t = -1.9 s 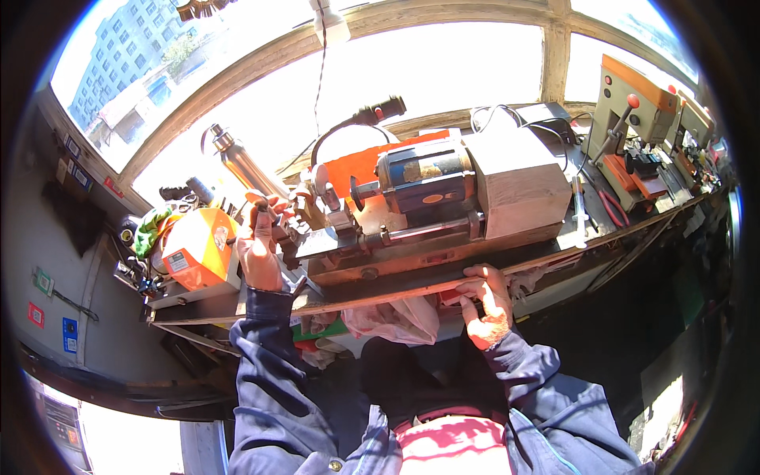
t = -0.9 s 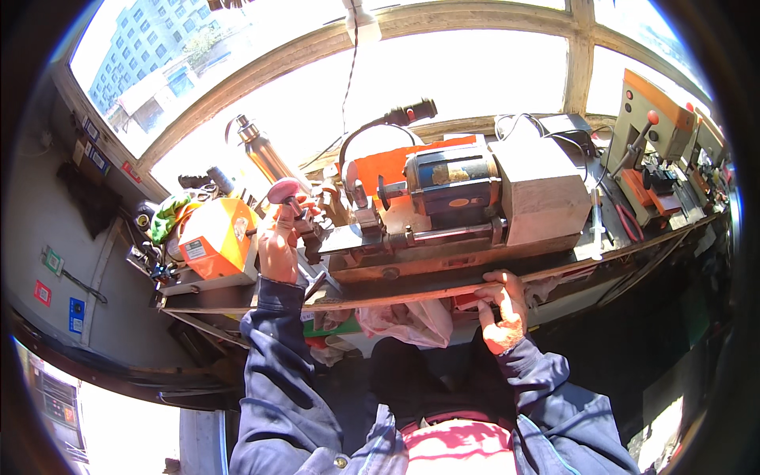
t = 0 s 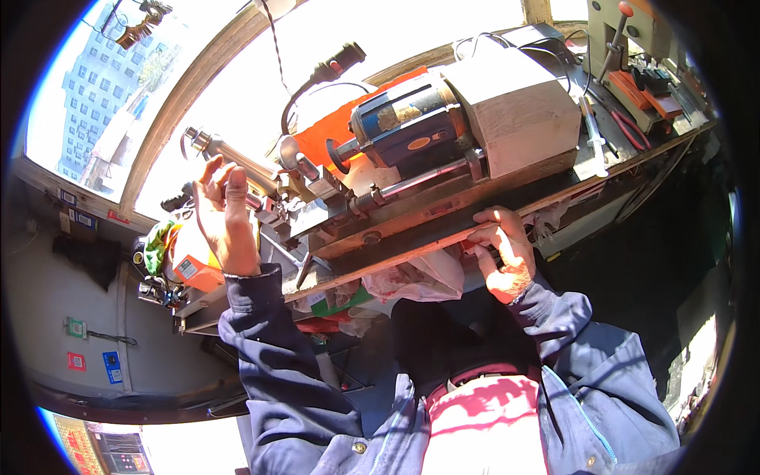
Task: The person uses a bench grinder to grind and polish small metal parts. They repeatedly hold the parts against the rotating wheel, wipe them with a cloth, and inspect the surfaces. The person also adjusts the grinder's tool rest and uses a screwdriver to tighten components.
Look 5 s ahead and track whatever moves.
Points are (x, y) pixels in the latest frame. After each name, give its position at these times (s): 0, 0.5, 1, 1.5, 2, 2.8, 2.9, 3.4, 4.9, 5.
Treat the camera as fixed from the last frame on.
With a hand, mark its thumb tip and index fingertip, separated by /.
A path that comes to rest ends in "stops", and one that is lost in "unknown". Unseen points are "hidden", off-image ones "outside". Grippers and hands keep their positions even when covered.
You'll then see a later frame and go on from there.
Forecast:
left hand: (236, 170)/(221, 162) (228, 188)/(222, 169) (234, 165)/(241, 169) (226, 192)/(227, 169) (235, 182)/(228, 176) (234, 181)/(232, 159) (233, 180)/(229, 151) (218, 184)/(229, 174) (230, 196)/(225, 177) (225, 195)/(225, 176)

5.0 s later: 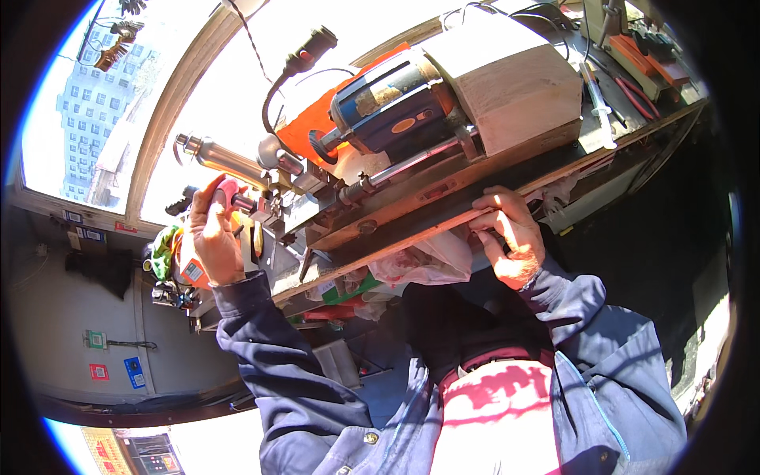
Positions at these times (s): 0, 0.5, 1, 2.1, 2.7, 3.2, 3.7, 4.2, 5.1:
left hand: (218, 198)/(216, 179) (231, 185)/(226, 167) (223, 192)/(224, 177) (241, 176)/(237, 170) (264, 215)/(259, 201) (251, 212)/(260, 202) (246, 216)/(254, 202) (267, 257)/(261, 246) (294, 243)/(275, 237)
right hand: (488, 232)/(480, 226) (488, 232)/(482, 225) (489, 232)/(481, 227) (489, 230)/(483, 225) (490, 230)/(482, 224) (490, 229)/(482, 224) (493, 227)/(482, 224) (504, 266)/(497, 260) (498, 289)/(504, 290)

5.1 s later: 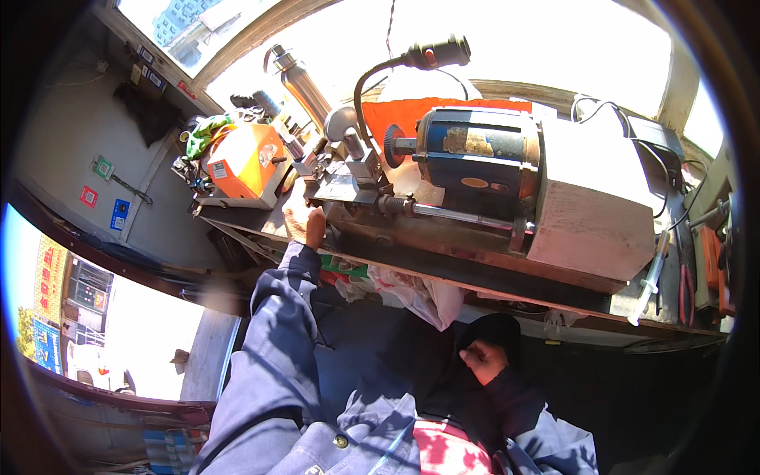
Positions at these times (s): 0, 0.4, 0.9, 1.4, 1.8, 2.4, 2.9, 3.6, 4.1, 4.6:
round metal clamp screw knob: (280, 128) (280, 128) (303, 124) (311, 116) (296, 125) (284, 135) (298, 120) (298, 116) (295, 121) (310, 106)
left hand: (322, 199)/(309, 183) (323, 197)/(322, 177) (335, 185)/(339, 178) (333, 187)/(338, 180) (339, 183)/(342, 176) (335, 182)/(338, 174) (341, 180)/(345, 170) (338, 180)/(339, 171) stops
right hand: (461, 353)/(466, 357) (431, 333)/(429, 317) (317, 108)/(335, 92) (333, 104)/(335, 99) (326, 99)/(310, 106) (305, 119)/(302, 121) (327, 92)/(305, 105) (302, 98)/(309, 90) (303, 108)/(298, 92) (319, 91)/(315, 95)

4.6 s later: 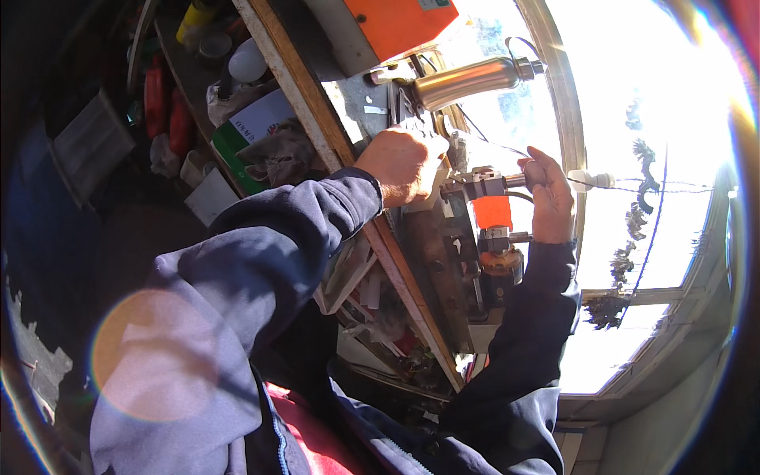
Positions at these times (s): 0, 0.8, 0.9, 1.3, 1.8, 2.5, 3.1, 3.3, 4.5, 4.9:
right hand: (541, 180)/(528, 157) (550, 173)/(544, 157) (545, 173)/(536, 156) (544, 169)/(533, 155) (544, 175)/(539, 154) (529, 179)/(544, 140) (502, 185)/(525, 171) (499, 184)/(517, 173) (492, 187)/(513, 177) (490, 184)/(508, 174)

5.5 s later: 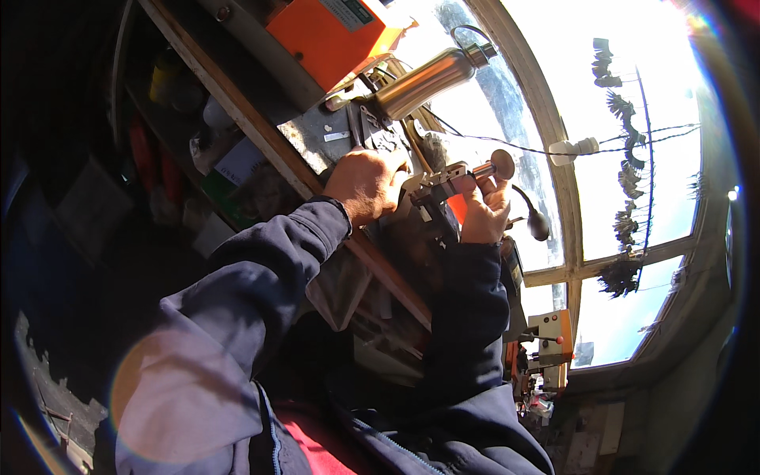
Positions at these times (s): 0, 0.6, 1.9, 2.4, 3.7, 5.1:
round metal clamp screw knob: (502, 164) (502, 164) (506, 170) (505, 169) (491, 161) (479, 133)
left hand: (401, 173)/(400, 166) (397, 170)/(396, 167) (393, 169)/(393, 164) (392, 168)/(393, 163) (389, 167)/(394, 163) (469, 129)/(466, 122)
right hand: (466, 179)/(483, 164) (483, 182)/(500, 159) (506, 151)/(491, 143) (506, 144)/(486, 146) (488, 146)/(497, 174) (431, 320)/(439, 315)

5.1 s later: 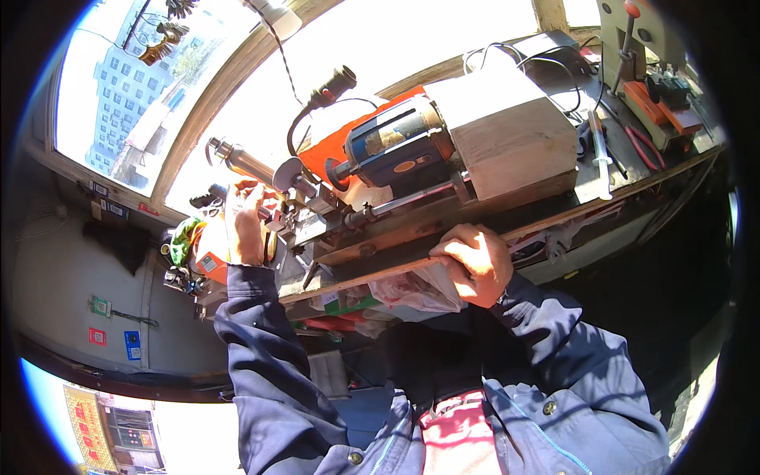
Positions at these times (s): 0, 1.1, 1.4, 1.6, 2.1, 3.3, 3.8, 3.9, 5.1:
left hand: (259, 185)/(257, 183) (225, 191)/(244, 191) (242, 194)/(249, 183) (230, 194)/(246, 190) (247, 196)/(244, 182) (255, 182)/(256, 190) (247, 199)/(249, 187) (243, 196)/(252, 185) (252, 189)/(255, 186)

